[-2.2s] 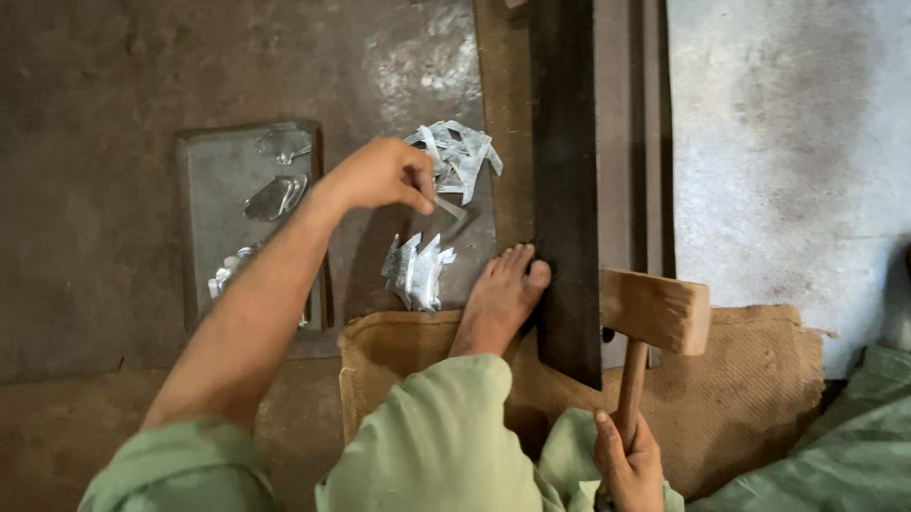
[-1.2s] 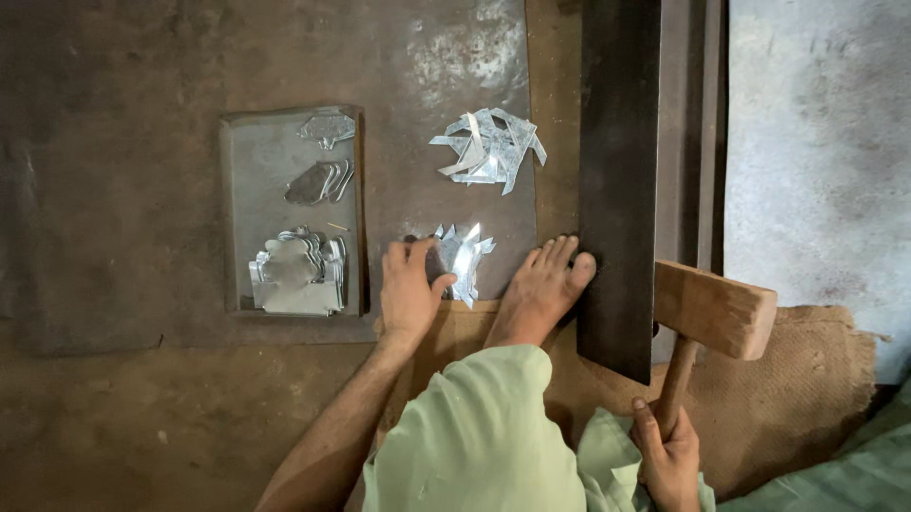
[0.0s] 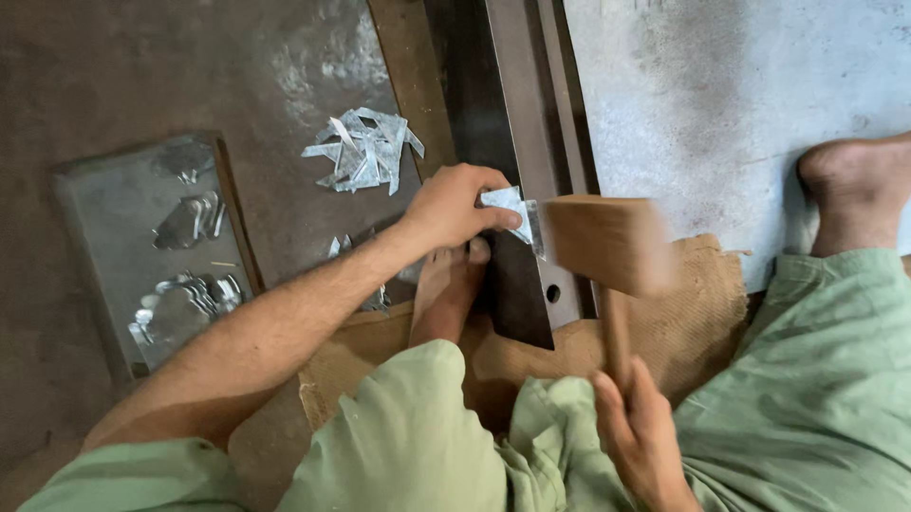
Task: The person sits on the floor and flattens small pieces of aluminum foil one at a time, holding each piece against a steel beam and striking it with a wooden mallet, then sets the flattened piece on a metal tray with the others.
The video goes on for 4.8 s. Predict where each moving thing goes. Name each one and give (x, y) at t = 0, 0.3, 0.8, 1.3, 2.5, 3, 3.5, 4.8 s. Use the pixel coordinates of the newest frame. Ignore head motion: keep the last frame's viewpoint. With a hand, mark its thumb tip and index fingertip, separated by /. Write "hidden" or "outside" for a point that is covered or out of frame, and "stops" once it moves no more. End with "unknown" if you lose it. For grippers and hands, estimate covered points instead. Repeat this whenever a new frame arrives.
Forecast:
wooden mallet: (609, 267) (591, 257) (735, 264) (625, 229) (639, 242) (701, 201) (650, 201) (822, 269)
thin angular metal piece: (512, 212) (509, 210) (516, 218) (506, 207) (570, 219) (603, 290) (562, 261) (519, 204)
left hand: (513, 222)/(505, 203) (514, 224)/(505, 196) (514, 220)/(493, 196) (514, 228)/(487, 190) (537, 233)/(537, 236) (593, 294)/(589, 275) (551, 271)/(546, 286) (509, 214)/(507, 223)
right hand: (599, 386)/(606, 397) (588, 384)/(589, 400) (677, 356)/(644, 370) (628, 337)/(600, 362) (587, 342)/(575, 353) (605, 325)/(623, 317) (575, 303)/(574, 314) (646, 356)/(638, 356)

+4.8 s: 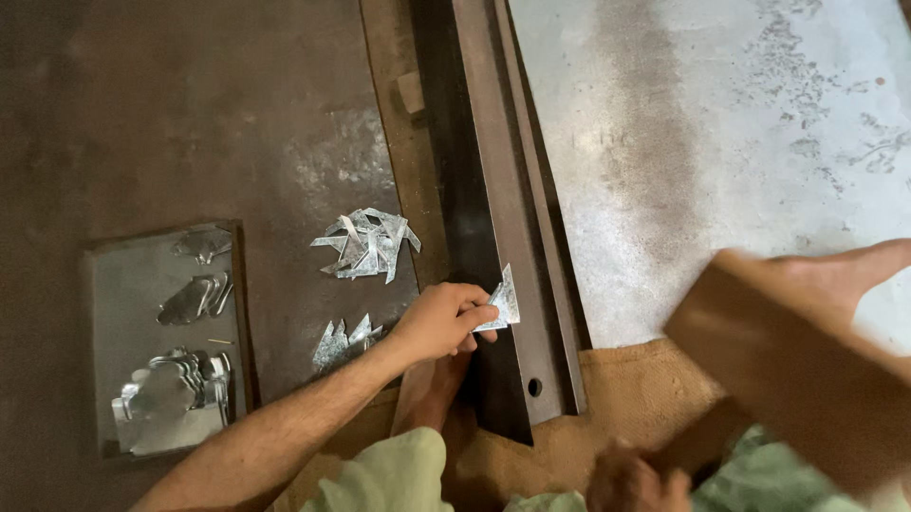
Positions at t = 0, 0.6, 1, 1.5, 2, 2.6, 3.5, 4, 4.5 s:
wooden mallet: (783, 377) (703, 348) (578, 322) (725, 389) (597, 364) (545, 390) (578, 383) (577, 379) (650, 411)
thin angular metal piece: (503, 303) (498, 305) (494, 311) (566, 334) (560, 340) (543, 335) hidden hidden hidden
thin angular metal piece: hidden hidden hidden hidden hidden hidden hidden (403, 346) (502, 311)
left hand: (494, 312)/(492, 319) (489, 310)/(477, 313) (491, 313)/(477, 318) (549, 314)/(558, 318) (541, 317)/(537, 323) (524, 310)/(516, 271) (360, 382)/(326, 341) (398, 365)/(394, 351) (494, 315)/(494, 297)
right hand: (629, 459)/(622, 459) (630, 433)/(597, 471) (600, 425)/(584, 459) (660, 505)/outside (572, 482)/(568, 503) (543, 506)/(537, 502) (545, 477)/(555, 493) (553, 484)/(560, 490) outside

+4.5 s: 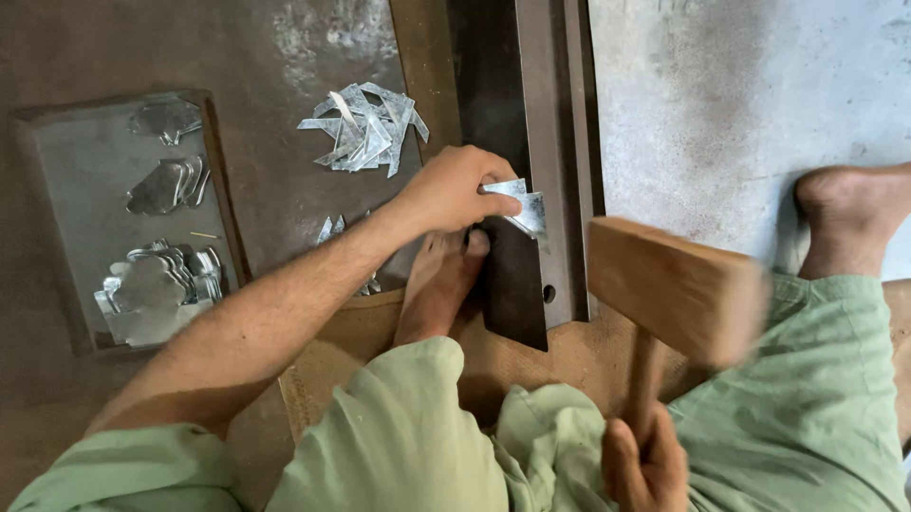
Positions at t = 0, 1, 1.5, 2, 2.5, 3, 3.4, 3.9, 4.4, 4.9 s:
wooden mallet: (660, 313) (699, 271) (720, 254) (758, 276) (655, 243) (681, 226) (588, 263) (865, 324) (704, 257) (681, 224)
thin angular metal piece: (521, 208) (520, 209) (510, 200) (614, 202) (580, 215) (590, 305) (511, 199) (523, 197) stops
left hand: (512, 212)/(512, 192) (514, 211)/(505, 191) (511, 213)/(485, 180) (587, 197)/(593, 197) (555, 217)/(554, 220) (596, 326)/(587, 314) (500, 202)/(502, 209) (513, 204)/(511, 208) (513, 206)/(511, 210) (512, 206)/(496, 210)
right hand: (616, 423)/(618, 425) (613, 362)/(594, 398) (657, 348)/(622, 361) (668, 364)/(653, 383) (606, 333)/(601, 349) (586, 334)/(607, 328) (557, 362)/(562, 370) (675, 418)/(658, 416) (617, 352)/(594, 356) (647, 330)/(607, 347)

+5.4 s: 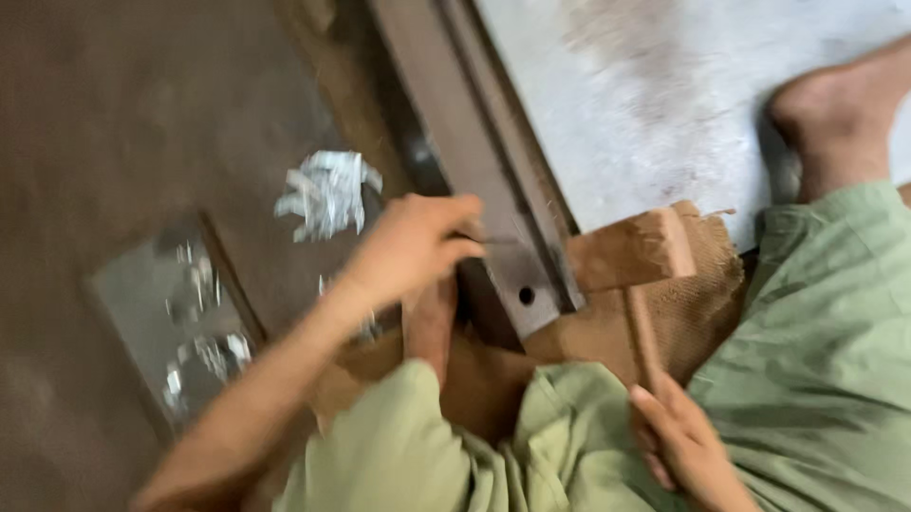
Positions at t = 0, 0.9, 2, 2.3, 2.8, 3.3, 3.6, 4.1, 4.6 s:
wooden mallet: (632, 273) (660, 275) (630, 296) stops
thin angular metal piece: (491, 239) (545, 238) hidden hidden hidden hidden hidden hidden hidden
left hand: (477, 251)/(470, 229) (512, 221)/(516, 224) (445, 272)/(437, 257) (458, 270)/(446, 256) (456, 264)/(443, 250) (454, 264)/(442, 252) (455, 264)/(443, 251) (467, 261)/(452, 244) (465, 255)/(450, 237)
right hand: (640, 390)/(643, 406) (599, 373)/(589, 384) (799, 49)/(856, 16) (823, 16)/outside outside (759, 8)/outside (754, 10)/outside (749, 28)/outside unknown

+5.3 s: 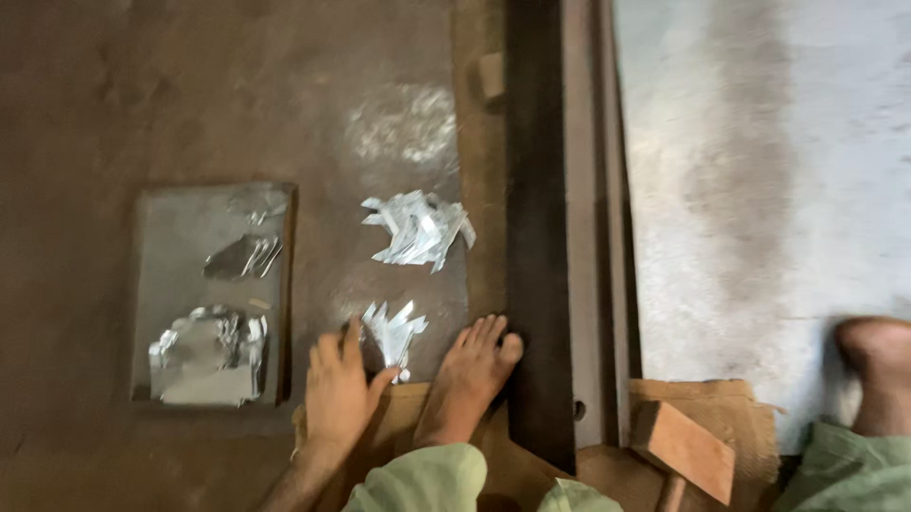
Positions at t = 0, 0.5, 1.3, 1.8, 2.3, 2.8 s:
wooden mallet: (680, 464) (680, 464) (706, 455) (809, 488) (655, 369) (656, 364)
thin angular metal piece: hidden (487, 326) (558, 326) (557, 326) (549, 319) (545, 323)
left hand: (397, 366)/(352, 319) (465, 344)/(459, 330) (552, 323)/(550, 292) (548, 323)/(550, 298) (544, 325)/(527, 289) (542, 320)/(522, 285)
right hand: (786, 279)/(831, 272) (713, 365)/(742, 356) (636, 476)/(656, 464) (637, 482)/(656, 470) (628, 464)/(623, 453) (633, 462)/(614, 453)

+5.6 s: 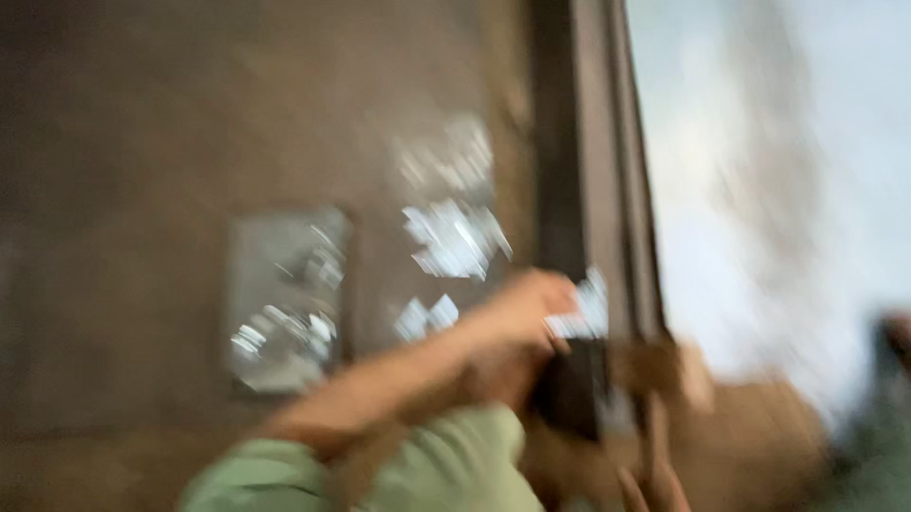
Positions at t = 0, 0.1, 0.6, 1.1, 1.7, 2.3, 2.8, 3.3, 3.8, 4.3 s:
wooden mallet: (658, 387) (656, 392) (870, 458) (694, 352) (691, 377) (733, 420) (688, 416) (657, 409) (665, 414) (697, 439)
thin angular metal piece: (584, 310) (591, 312) (593, 319) (588, 319) (590, 333) (657, 373) (654, 378) (447, 229) hidden hidden
thin angular metal piece: hidden hidden hidden hidden hidden hidden hidden hidden (513, 332) (612, 340)
left hand: (574, 334)/(575, 321) (574, 315)/(576, 315) (583, 324)/(583, 329) (584, 322)/(569, 328) (583, 355)/(575, 338) (645, 348)/(644, 353) (646, 351)/(649, 358) (445, 299)/(433, 280) (510, 349)/(503, 337) (608, 348)/(595, 314)
right hand: (640, 455)/(649, 457) (640, 483)/(651, 486) (710, 497)/(703, 507) (702, 456)/(664, 467) (687, 472)/(659, 481) (691, 507)/(672, 502) outside (633, 488)/(627, 510) (642, 491)/(639, 508) outside

